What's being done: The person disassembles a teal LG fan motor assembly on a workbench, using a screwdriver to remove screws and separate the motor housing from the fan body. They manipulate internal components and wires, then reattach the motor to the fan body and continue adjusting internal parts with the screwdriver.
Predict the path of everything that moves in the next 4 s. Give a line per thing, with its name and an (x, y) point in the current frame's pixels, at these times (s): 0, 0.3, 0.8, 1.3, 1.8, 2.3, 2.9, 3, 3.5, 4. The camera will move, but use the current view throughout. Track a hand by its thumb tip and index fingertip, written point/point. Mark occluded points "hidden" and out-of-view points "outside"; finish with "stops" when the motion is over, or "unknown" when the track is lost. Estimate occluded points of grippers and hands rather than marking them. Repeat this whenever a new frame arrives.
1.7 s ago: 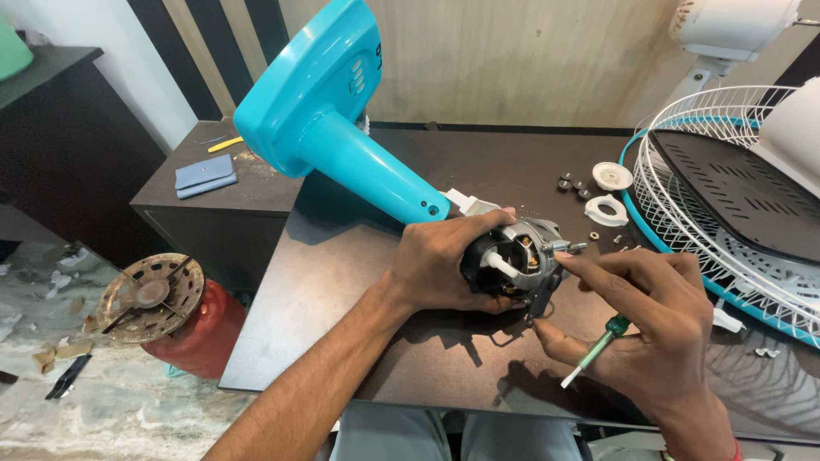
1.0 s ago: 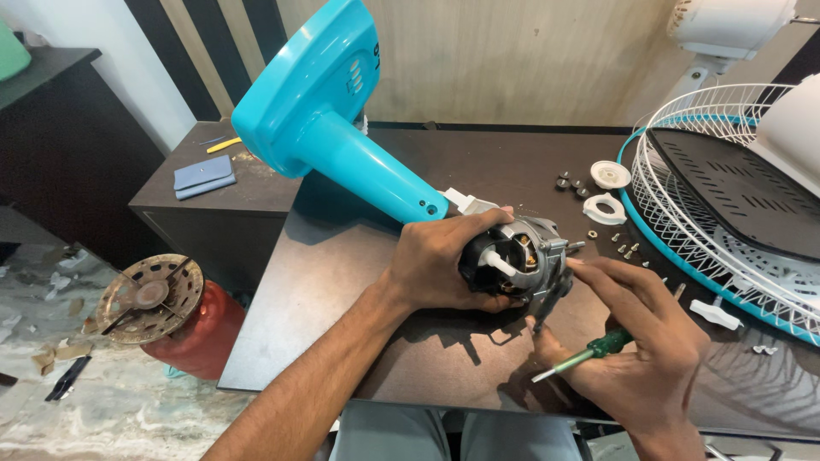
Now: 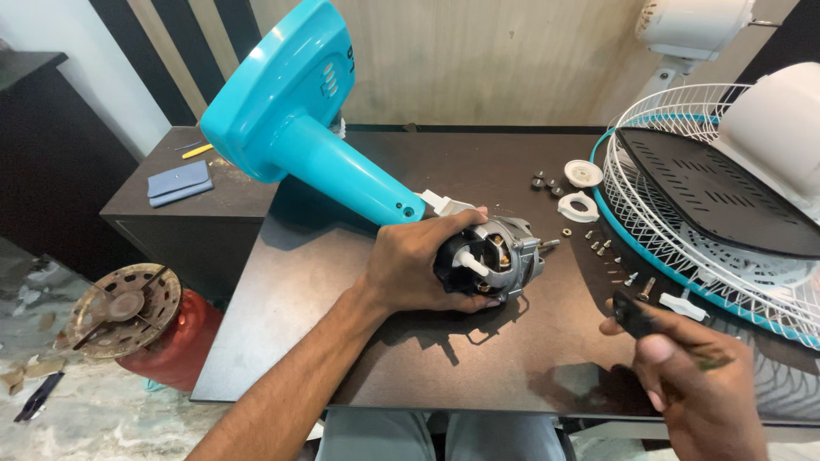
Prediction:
green-handled screwdriver: (705, 360) (734, 356) outside (713, 379) (698, 388) (712, 372) (584, 262) (569, 312) (540, 276) (533, 268)
black plastic gearbox cover: (632, 315) (685, 311) (743, 341) (695, 346) (691, 338) (699, 336) stops
left hand: (490, 298)/(482, 212) (491, 299)/(483, 213) (493, 299)/(483, 214) (492, 298)/(482, 214) (491, 300)/(483, 215) (490, 299)/(482, 214) (490, 298)/(482, 212) (491, 296)/(481, 212) (484, 294)/(480, 210) (471, 306)/(478, 216)
right hand: (644, 335)/(626, 303) (741, 314)/(643, 327) (745, 347)/(753, 348) (672, 378)/(729, 362) (673, 392)/(696, 351) (656, 370)/(684, 341) (539, 356)/(575, 273) (528, 317)/(568, 281) (472, 284)/(481, 278) (465, 281)/(484, 278)

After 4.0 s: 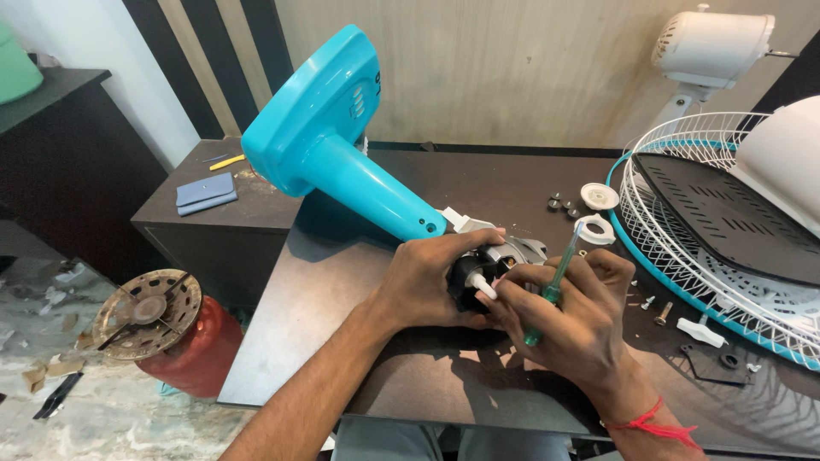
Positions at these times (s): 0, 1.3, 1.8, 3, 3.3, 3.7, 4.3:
green-handled screwdriver: (552, 289) (645, 353) (747, 406) (781, 407) (808, 458) (726, 386) (519, 328)
white plastic oscillation shaft: (483, 286) (541, 319) (645, 340) (680, 357) stops
right hand: (484, 299)/(503, 297) (561, 338)/(572, 336) (651, 379)/(672, 375) (697, 398)/(717, 389) (709, 403)/(715, 391) (624, 359)/(644, 351) (505, 333)/(517, 302)

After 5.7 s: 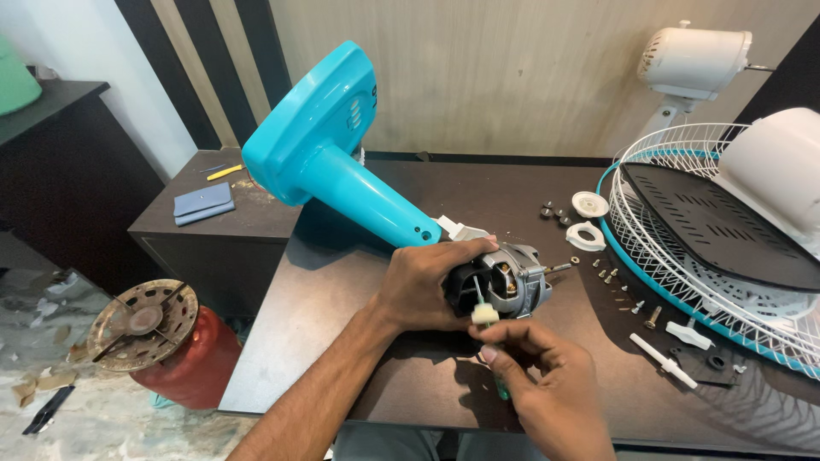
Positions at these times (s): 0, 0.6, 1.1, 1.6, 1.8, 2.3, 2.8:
green-handled screwdriver: (495, 355) (558, 339) (666, 373) (758, 385) (770, 381) hidden hidden
small cream plastic gear: (484, 315) (555, 332) (660, 364) (725, 368) (725, 365) (682, 333) (628, 319)
right hand: (486, 353)/(481, 335) (565, 352)/(563, 311) (660, 383)/(652, 349) (717, 389)/(726, 358) (724, 387)/(729, 351) (698, 355)/(673, 328) (649, 324)/(625, 309)

